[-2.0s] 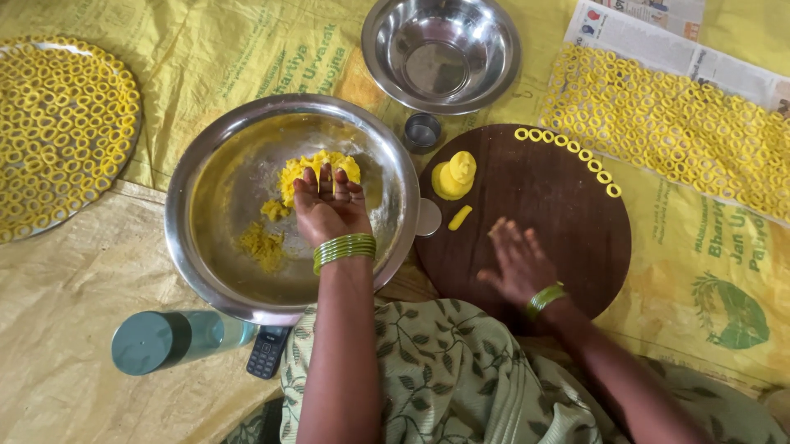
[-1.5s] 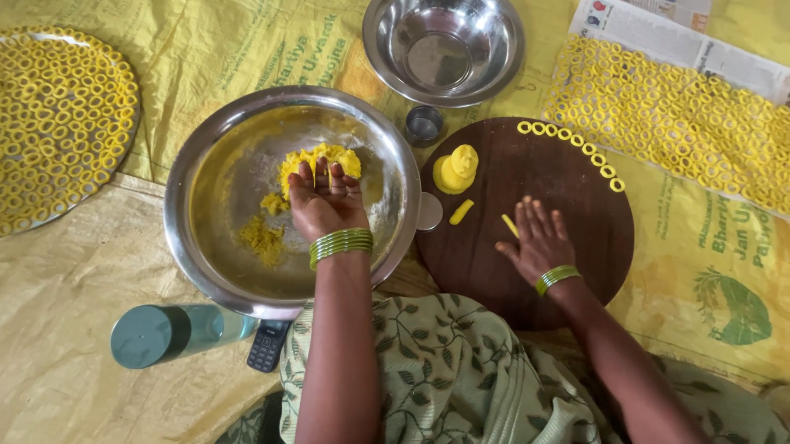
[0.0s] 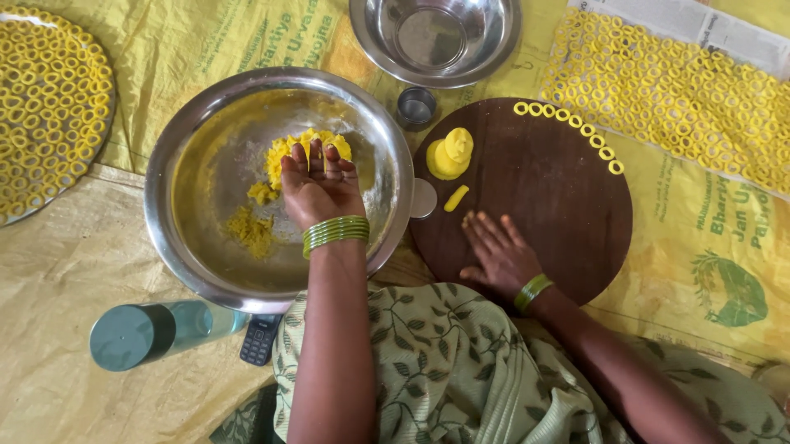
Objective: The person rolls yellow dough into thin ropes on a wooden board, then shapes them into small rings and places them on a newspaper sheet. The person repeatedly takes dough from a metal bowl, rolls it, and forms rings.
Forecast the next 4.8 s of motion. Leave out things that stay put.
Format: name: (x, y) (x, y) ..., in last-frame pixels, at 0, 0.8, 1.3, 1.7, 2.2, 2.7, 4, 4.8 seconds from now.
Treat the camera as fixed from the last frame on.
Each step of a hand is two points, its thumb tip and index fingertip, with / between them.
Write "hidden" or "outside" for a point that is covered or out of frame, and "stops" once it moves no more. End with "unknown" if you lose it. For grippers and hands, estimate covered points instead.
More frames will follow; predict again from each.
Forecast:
thin yellow dough rope: hidden (495, 224) (498, 228) (470, 240) (468, 238) (471, 237) (500, 215) (516, 221)
right hand: (464, 269)/(471, 221) (472, 237)/(489, 190) (488, 234)/(506, 188) (469, 263)/(467, 234) (465, 270)/(467, 232) (457, 271)/(466, 224) (486, 257)/(506, 214) (500, 254)/(523, 206)

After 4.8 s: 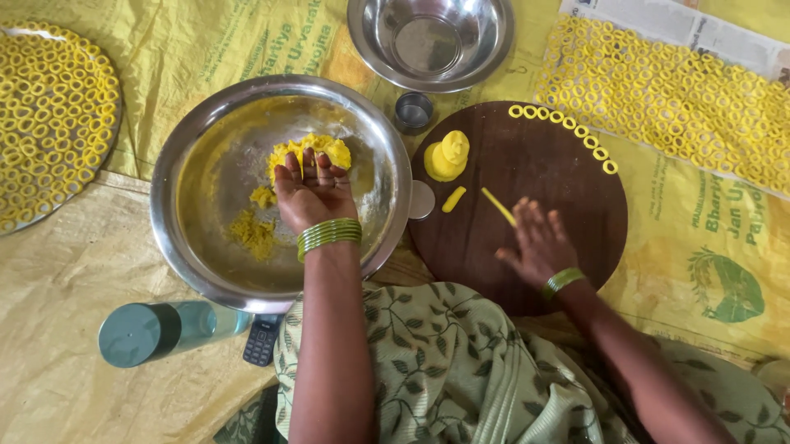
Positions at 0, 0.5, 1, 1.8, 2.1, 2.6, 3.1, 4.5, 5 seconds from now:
thin yellow dough rope: (512, 222) (520, 221) (524, 225) (498, 249) (535, 235) (539, 240) (525, 243) (550, 233) (565, 234)
left hand: (278, 172)/(294, 157) (277, 170)/(294, 155) (278, 170)/(294, 156) (278, 173)/(295, 157) (275, 182)/(290, 168) (280, 180)/(295, 169) (279, 181)/(294, 168) (285, 183)/(299, 173) (299, 177)/(316, 170)
right hand: (496, 255)/(518, 208) (505, 250)/(528, 206) (508, 250)/(533, 207) (503, 288)/(502, 253) (526, 257)/(553, 216) (531, 267)/(555, 227) (525, 284)/(546, 241) (565, 246)/(606, 220) (562, 246)/(598, 218)

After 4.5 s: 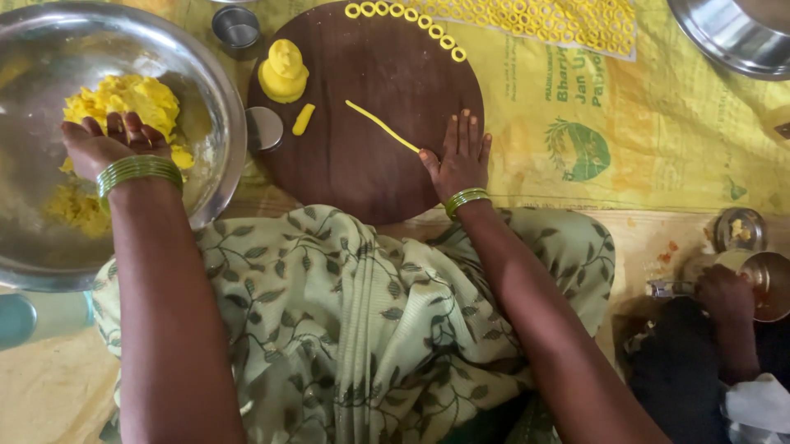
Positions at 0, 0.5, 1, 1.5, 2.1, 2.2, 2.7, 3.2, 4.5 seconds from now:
thin yellow dough rope: (400, 139) (412, 136) (417, 144) (417, 144) (391, 158) (384, 156) stops
left hand: (62, 130)/(89, 118) (80, 120)/(112, 111) (93, 125)/(107, 110) (113, 109)/(121, 106) (16, 126)/(63, 109) (14, 113)/(60, 100) (107, 123)/(88, 113) (106, 151)/(86, 155) (323, 127)/(323, 119)
right hand: (422, 152)/(457, 117) (417, 151)/(448, 117) (535, 128)/(541, 117) (780, 273)/(759, 280) (413, 171)/(418, 159) (413, 178)/(419, 166) (424, 161)/(430, 149) (430, 150)/(438, 140) (425, 173)/(427, 170)

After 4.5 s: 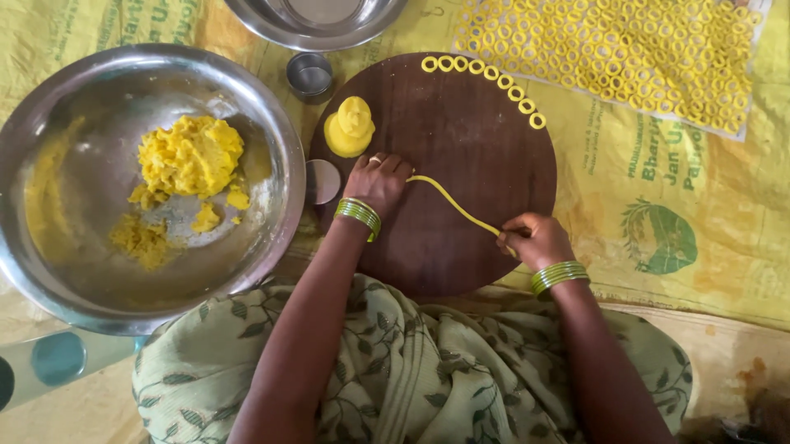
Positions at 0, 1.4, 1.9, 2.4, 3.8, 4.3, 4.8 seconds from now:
left hand: (401, 179)/(403, 171) (416, 218)/(409, 199) (401, 216)/(396, 202) (397, 223)/(393, 208) (347, 201)/(325, 184) (353, 224)/(324, 195) (363, 246)/(339, 209)
right hand: (501, 236)/(503, 231) (517, 199)/(516, 190) (519, 199)/(519, 190) (521, 200)/(522, 193) (424, 279)/(450, 227) (407, 224)/(437, 178) (413, 228)/(441, 183)

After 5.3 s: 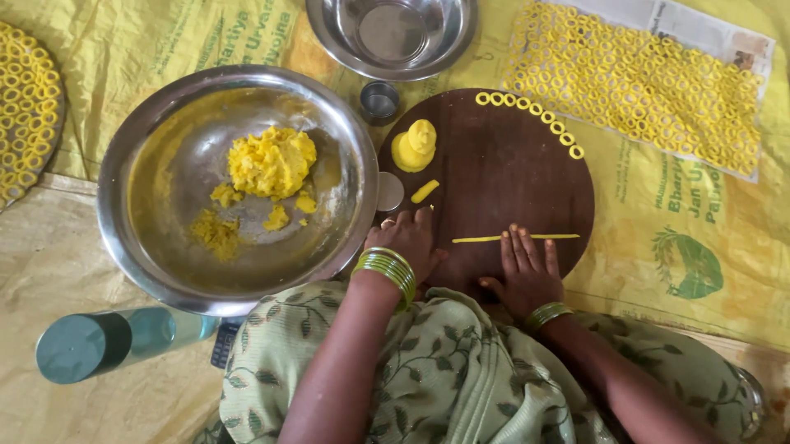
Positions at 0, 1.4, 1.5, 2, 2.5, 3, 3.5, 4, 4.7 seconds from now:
thin yellow dough rope: (516, 237) (516, 243) (515, 232) (511, 238) (516, 226) (516, 218) (510, 218) (508, 207) (512, 204)
left hand: (443, 258)/(419, 216) (447, 255)/(423, 210) (447, 257)/(422, 214) (443, 252)/(419, 209) (443, 251)/(415, 213) (448, 247)/(416, 214) (440, 248)/(413, 214) (431, 242)/(404, 206) (431, 241)/(402, 200)
right hand: (480, 282)/(505, 236) (475, 291)/(480, 245) (468, 278)/(478, 230) (472, 280)/(466, 241) (460, 272)/(459, 228) (442, 252)/(452, 208) (443, 245)/(456, 201) (454, 248)/(468, 201) (453, 234)/(463, 186)

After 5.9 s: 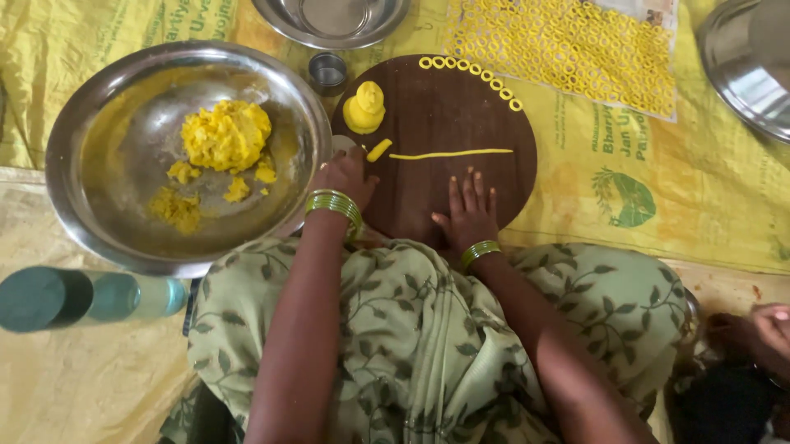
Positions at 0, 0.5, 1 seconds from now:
thin yellow dough rope: (452, 154) (452, 154) (465, 163)
left hand: (374, 180)/(357, 155) (360, 187)/(347, 170) (367, 191)/(359, 176)
right hand: (431, 217)/(452, 178) (423, 239)/(440, 188) (412, 221)/(411, 182)

